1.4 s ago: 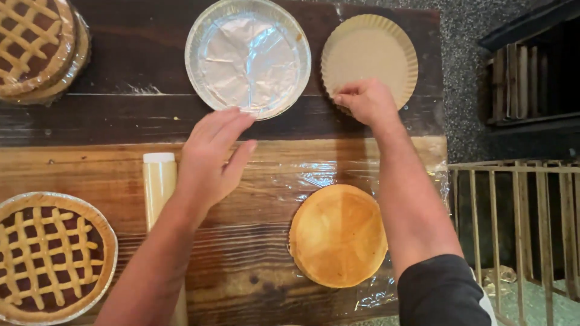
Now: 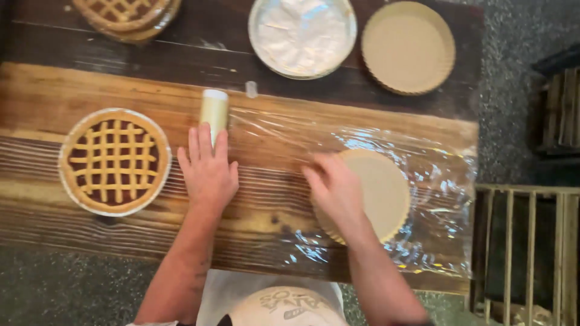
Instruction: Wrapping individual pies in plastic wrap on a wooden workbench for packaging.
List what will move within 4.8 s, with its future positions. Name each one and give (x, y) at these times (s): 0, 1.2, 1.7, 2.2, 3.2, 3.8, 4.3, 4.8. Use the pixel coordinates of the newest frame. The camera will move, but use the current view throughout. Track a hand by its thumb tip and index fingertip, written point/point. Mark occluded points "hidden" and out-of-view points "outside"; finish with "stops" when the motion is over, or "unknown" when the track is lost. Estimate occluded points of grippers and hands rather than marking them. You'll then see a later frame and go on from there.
roll of plastic wrap: (210, 172) (150, 169) (149, 169) (150, 171) (183, 166) (180, 172) (190, 173) (196, 174)
razor blade: (251, 89) hidden (246, 98) (231, 214) (248, 98) stops
left hand: (234, 166)/(223, 132) (196, 162)/(189, 127) (191, 158)/(184, 127) (188, 158)/(183, 128) (226, 132)/(238, 115) (227, 130)/(243, 113) stops
right hand: (305, 169)/(310, 159) (254, 88)/(259, 85) (243, 103)/(253, 105) (231, 224)/(231, 220) (254, 120)/(253, 104) (237, 211)/(246, 197) (195, 262)/(229, 243) (196, 261)/(228, 244)

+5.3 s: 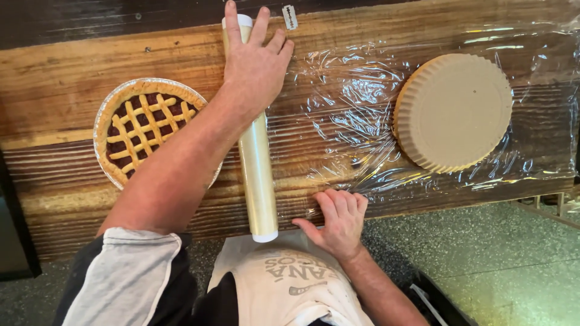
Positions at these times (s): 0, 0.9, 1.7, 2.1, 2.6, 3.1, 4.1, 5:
sheet of clear plastic wrap: (435, 114) (432, 113) (442, 117) (435, 117) (408, 123) (422, 122) (408, 122) (393, 137)
left hand: (276, 71)/(292, 40) (329, 185)/(375, 138) (347, 68)/(345, 68) (455, 29)/(440, 32) (558, 8)/(554, 0) outside (394, 43)/(428, 41) (459, 52)/(456, 55)
right hand: (292, 219)/(317, 196) (359, 206)/(360, 208) (425, 213)/(440, 208) (473, 183)/(475, 176) outside outside (449, 203)/(445, 207) (478, 93)/(482, 71)

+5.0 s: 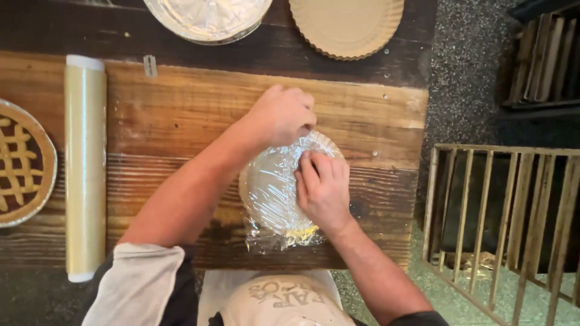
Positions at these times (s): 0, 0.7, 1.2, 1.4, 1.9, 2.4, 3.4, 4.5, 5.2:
sheet of clear plastic wrap: (288, 186) (284, 181) (289, 193) (293, 193) (293, 187) (294, 182) (297, 182) outside outside
left hand: (307, 128)/(307, 130) (268, 119)/(273, 109) (300, 158)/(311, 142) (312, 214)/(313, 167) (310, 233)/(314, 167) (281, 245)/(279, 203) (291, 182)/(253, 145) outside outside
right hand: (295, 171)/(302, 153) (294, 170)/(294, 142) (297, 172)/(293, 152) (340, 180)/(347, 167) (332, 231)/(332, 229) (310, 189)/(301, 181) (281, 214)/(319, 170) (188, 156)/(185, 128) (120, 101)/(105, 82)

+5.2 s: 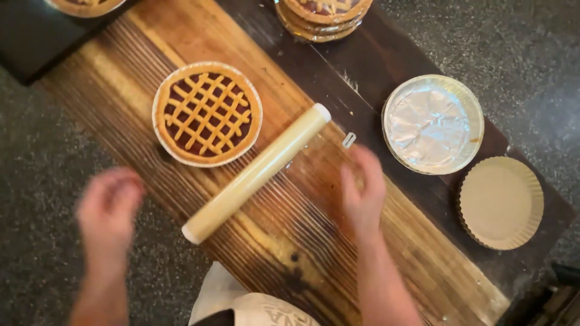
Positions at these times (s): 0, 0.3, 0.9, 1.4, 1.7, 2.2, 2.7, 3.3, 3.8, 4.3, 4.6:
roll of plastic wrap: (257, 173) (259, 175) (252, 194) (338, 262) (395, 310) (415, 325) outside (285, 214) (273, 184) (267, 187) (264, 186)
sheet of clear plastic wrap: hidden hidden (291, 202) (364, 280) (410, 317) outside outside (379, 287) (375, 282) (361, 283) (370, 284)
left hand: (134, 188)/(132, 176) (219, 239)/(200, 211) (232, 262)/(238, 259) outside outside outside outside (285, 231)/(278, 227) (283, 209)/(280, 176) (278, 207)/(269, 173) (277, 204)/(262, 165)
right hand: (348, 168)/(351, 153) (314, 118)/(325, 114) (325, 169)/(339, 142) (429, 255)/(426, 257) (471, 289)/(466, 287) (503, 324)/(501, 318) outside (512, 324)/(517, 320) outside outside outside

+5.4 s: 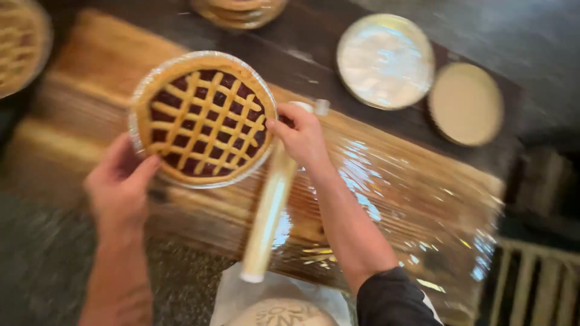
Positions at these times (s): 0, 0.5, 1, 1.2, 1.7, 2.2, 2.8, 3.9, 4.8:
roll of plastic wrap: (275, 195) (275, 195) (275, 195) (275, 195) (275, 195) (275, 195) (275, 195) (275, 195) (262, 189)
lattice pie: (204, 120) (310, 181) (390, 228) stops
fluted cardboard tray: (466, 103) (466, 103) (466, 103) (466, 103) (466, 103) (464, 107) (454, 106) (406, 245) (391, 225)
foil pie pan: (203, 120) (415, 229) (457, 108) (412, 52) (383, 66) (378, 78) stops
left hand: (158, 157)/(136, 129) (416, 258)/(414, 259) (440, 98)/(445, 89) (382, 25)/(370, 26) (355, 53)/(342, 27) (371, 120)/(364, 86) (347, 181)/(340, 149) (390, 236)/(372, 198) (279, 178)/(286, 137)
right hand: (267, 121)/(269, 110) (453, 230)/(450, 209) (505, 133)/(502, 143) (471, 66)/(468, 67) (407, 75)/(415, 54) (434, 120)/(429, 125) (477, 115)/(501, 112) (444, 254)/(460, 233) (313, 108)/(326, 112)

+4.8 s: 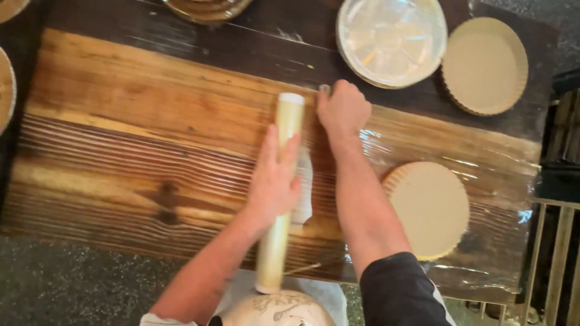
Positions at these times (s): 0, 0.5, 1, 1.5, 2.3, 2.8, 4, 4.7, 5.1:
roll of plastic wrap: (279, 193) (269, 188) (265, 183) (264, 180) (260, 180) (253, 167) (257, 159) stops
razor blade: (324, 91) (334, 136) (317, 105) (305, 248) (323, 96) stops
sheet of clear plastic wrap: (412, 204) (412, 204) (412, 204) (412, 204) (412, 204) (412, 204) (427, 209) (422, 211) (406, 205)
left hand: (296, 178)/(297, 135) (284, 178)/(282, 130) (279, 176)/(274, 125) (275, 174)/(272, 126) (275, 180)/(265, 134) (297, 143)/(317, 123) (356, 163)/(352, 169) (433, 147)/(426, 139) (516, 147)/(516, 141)
right hand: (322, 94)/(336, 96) (335, 140)/(341, 137) (314, 106)/(320, 109) (311, 244)/(311, 244) (355, 128)/(344, 111) (350, 128)/(340, 111) (363, 272)/(370, 273) (437, 283)/(433, 268) (527, 299)/(544, 304)

